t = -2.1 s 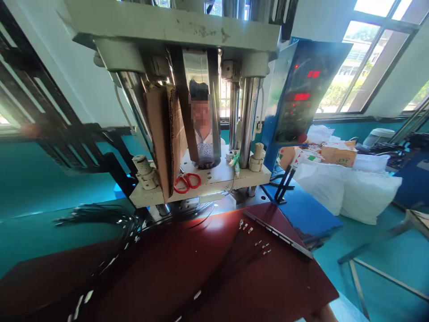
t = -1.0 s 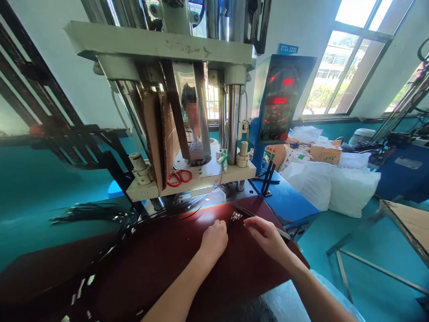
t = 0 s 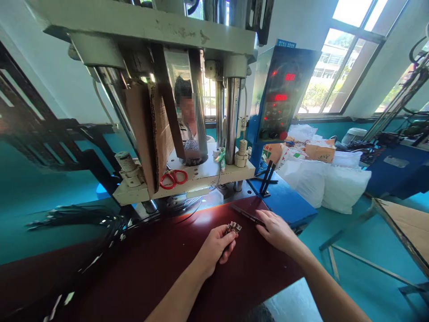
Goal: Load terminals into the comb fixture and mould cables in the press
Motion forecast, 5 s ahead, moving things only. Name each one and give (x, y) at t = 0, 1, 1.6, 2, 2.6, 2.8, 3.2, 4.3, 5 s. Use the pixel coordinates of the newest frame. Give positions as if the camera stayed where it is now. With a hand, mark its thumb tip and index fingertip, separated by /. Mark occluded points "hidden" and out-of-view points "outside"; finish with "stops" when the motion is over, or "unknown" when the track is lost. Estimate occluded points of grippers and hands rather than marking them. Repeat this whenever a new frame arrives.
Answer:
black cable bunch with metal terminals: (225, 238) (228, 251) (225, 252) (226, 250) (227, 251) (226, 250) (227, 252) (225, 253) (224, 255)
metal comb fixture bar: (258, 221) (243, 235) (242, 236) (243, 236) (240, 236) (240, 236) (239, 237) (237, 234) (234, 235)
left hand: (239, 232)/(237, 237) (245, 248)/(242, 253) (239, 240)/(237, 247) (239, 236)/(237, 245) (240, 241)/(236, 249) (239, 241)/(234, 248) (239, 241)/(235, 249) (240, 236)/(233, 246) (234, 237)/(231, 244)
right hand: (259, 225)/(254, 217) (247, 232)/(242, 244) (245, 235)/(240, 245) (246, 236)/(240, 225) (244, 237)/(238, 226) (245, 236)/(238, 226) (244, 237)/(237, 228) (244, 237)/(236, 228) (241, 240)/(234, 229)

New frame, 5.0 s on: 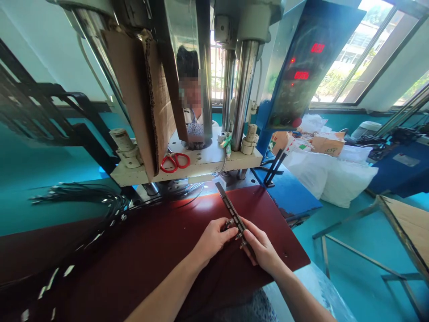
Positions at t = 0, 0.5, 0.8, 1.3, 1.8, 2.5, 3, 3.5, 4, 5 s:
black cable bunch with metal terminals: (224, 240) (224, 242) (223, 243) (218, 246) (216, 246) (213, 250) (210, 251) (207, 251) stops
metal comb fixture bar: (237, 223) (237, 223) (236, 224) (236, 225) (234, 226) (232, 228) (234, 227) (231, 229) stops
left hand: (237, 226)/(233, 232) (235, 222)/(233, 230) (238, 222)/(235, 229) (221, 212)/(223, 217) (228, 217)/(221, 225) (225, 215)/(220, 224) (218, 215)/(213, 219) (221, 217)/(216, 221) (211, 218)/(209, 224) (211, 221)/(209, 227)
right hand: (244, 229)/(237, 217) (246, 229)/(237, 218) (244, 230)/(236, 218) (244, 230)/(236, 220) (244, 232)/(235, 221) (239, 234)/(231, 222) (243, 233)/(234, 222) (240, 235)/(231, 224) stops

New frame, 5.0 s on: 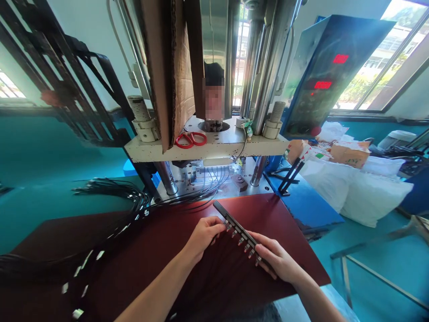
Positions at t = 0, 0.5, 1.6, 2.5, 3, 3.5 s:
black cable bunch with metal terminals: (223, 257) (215, 251) (209, 231) stops
metal comb fixture bar: (245, 238) (240, 231) (228, 226) stops
metal comb fixture bar: hidden hidden hidden hidden (213, 188) (221, 198)
black cable bunch with moulded ends: (203, 195) (203, 195) (201, 185) (190, 188) (199, 224) (218, 288)
left hand: (226, 225)/(224, 231) (220, 215)/(219, 219) (201, 201)/(196, 193) (201, 197)/(197, 195) (220, 215)/(230, 215) (237, 265)/(232, 273)
right hand: (255, 244)/(243, 234) (248, 252)/(242, 235) unknown

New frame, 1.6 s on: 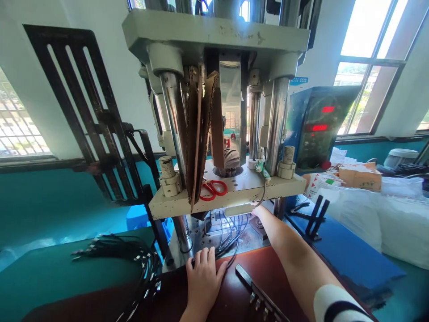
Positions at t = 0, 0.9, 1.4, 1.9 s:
metal comb fixture bar: hidden hidden (237, 242) (247, 254)
black cable bunch with moulded ends: (227, 243) (224, 252) (251, 301) outside
left hand: (221, 259)/(214, 248) (224, 256)/(217, 252) (256, 286)/(265, 283) outside

